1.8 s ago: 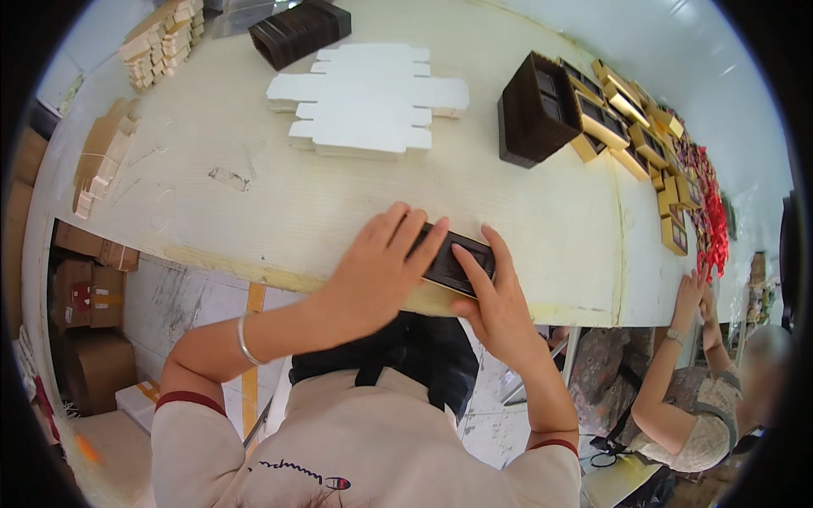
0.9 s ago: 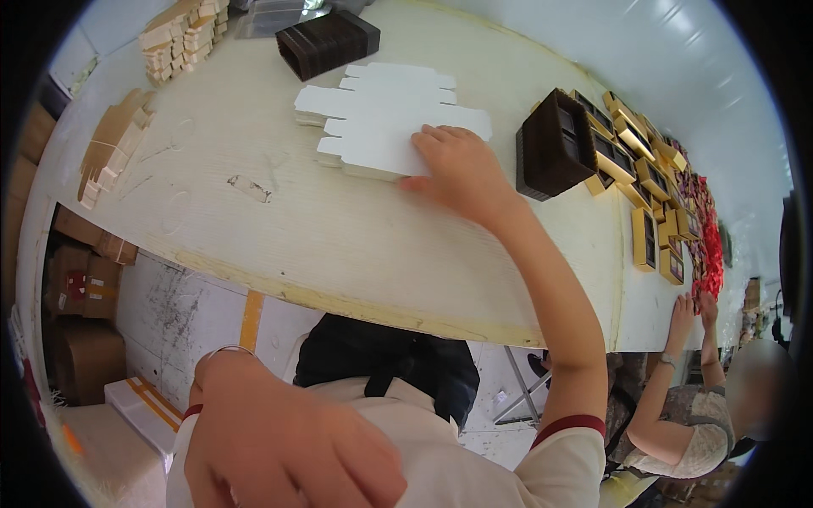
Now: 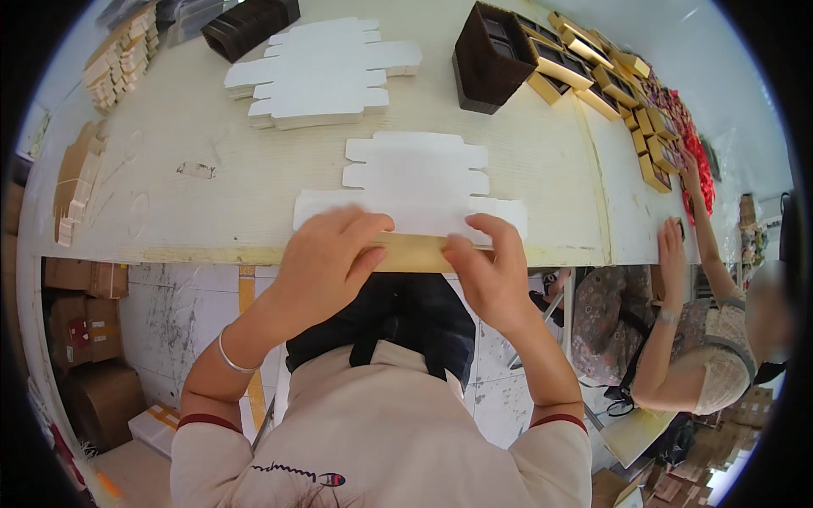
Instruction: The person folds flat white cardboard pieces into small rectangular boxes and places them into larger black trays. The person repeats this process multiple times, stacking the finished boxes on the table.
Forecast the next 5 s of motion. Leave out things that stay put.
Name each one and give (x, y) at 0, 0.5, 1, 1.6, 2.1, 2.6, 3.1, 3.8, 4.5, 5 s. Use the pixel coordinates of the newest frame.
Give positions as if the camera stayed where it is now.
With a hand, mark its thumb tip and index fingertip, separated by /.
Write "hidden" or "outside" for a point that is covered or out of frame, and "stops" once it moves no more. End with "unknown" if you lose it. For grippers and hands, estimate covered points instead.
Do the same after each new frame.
white and gold cardboard box blank: (410, 197) (409, 196) (399, 225) (406, 232) (405, 214) (404, 217) (399, 215) (417, 214) (413, 209) (411, 203)
left hand: (376, 258)/(386, 238) (374, 259)/(380, 245) (375, 254)/(363, 234) (384, 176)/(415, 168) (386, 177)/(421, 164) (386, 273)/(383, 251) (389, 189)/(405, 157) (381, 252)/(399, 236) (412, 250)/(400, 243) (402, 254)/(392, 250)
right hand: (449, 262)/(449, 240) (447, 262)/(437, 244) (431, 278)/(428, 216) (421, 301)/(413, 281) (439, 256)/(437, 226) (434, 266)/(430, 248) (442, 242)/(444, 239) (420, 259)/(431, 252) (428, 292)/(426, 240) (424, 303)/(418, 245)

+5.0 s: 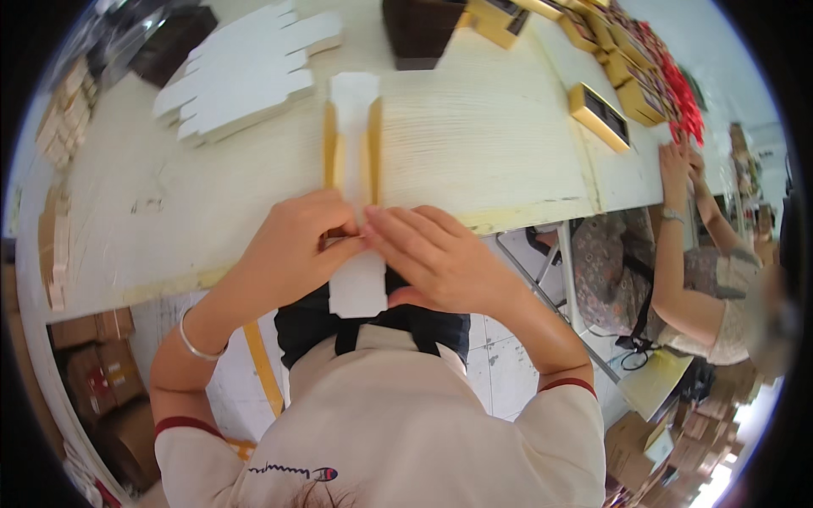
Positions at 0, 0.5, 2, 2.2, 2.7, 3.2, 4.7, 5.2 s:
white and gold cardboard box blank: (354, 188) (354, 156) (345, 195) (335, 183) (335, 183) (327, 171) (573, 47) (573, 47)
white and gold cardboard box blank: (244, 70) (244, 70) (244, 70) (244, 70) (244, 70) (244, 70) (245, 60) (200, 26)
left hand: (360, 243)/(349, 240) (357, 233)/(343, 190) (346, 246)/(341, 231) (360, 238)/(358, 228) (363, 245)/(361, 229) (350, 224)/(353, 207) (226, 122)/(233, 105) (160, 70)/(161, 59)
right hand: (398, 289)/(374, 231) (376, 234)/(376, 211) (401, 245)/(397, 229) (385, 236)/(381, 223) (402, 260)/(377, 235) (372, 237)/(369, 215) (448, 32)/(445, 9) (476, 96)/(486, 72)

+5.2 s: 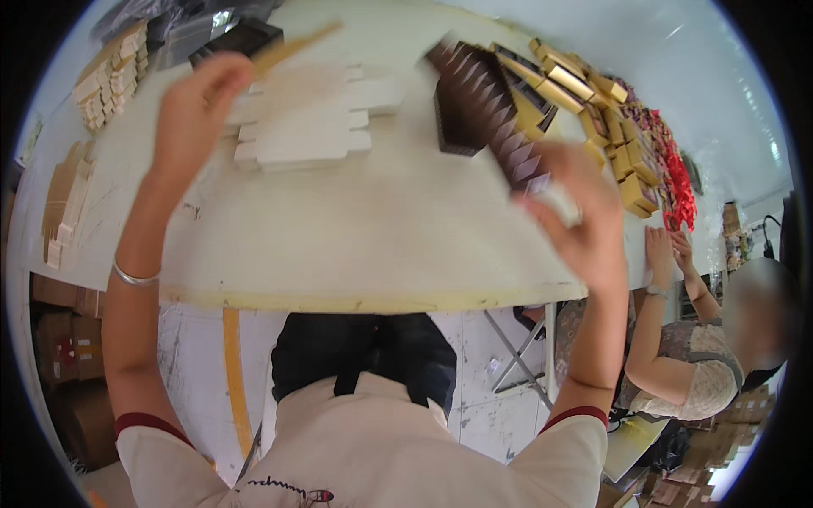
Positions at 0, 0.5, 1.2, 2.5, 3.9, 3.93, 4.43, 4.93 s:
white and gold cardboard box blank: (282, 53) (346, 107) (365, 266) (380, 298) (392, 266) (394, 265) (398, 253) (398, 249)
dark brown plastic tray: (489, 117) (402, 234) (565, 200) (565, 200) hidden hidden hidden hidden
left hand: (237, 82)/(240, 72) (189, 167)/(208, 144) (348, 337)/(349, 324) (352, 258)/(362, 252) (374, 283)/(365, 264) (373, 290)/(366, 265) (346, 318)/(346, 291) (376, 310)/(371, 285)
right hand: (512, 196)/(524, 179) (469, 272)/(458, 242) (426, 336)/(420, 306) (438, 347)/(422, 320) (392, 300)/(389, 280) (384, 310)/(386, 287) (387, 334)/(393, 312) (407, 301)/(407, 285)

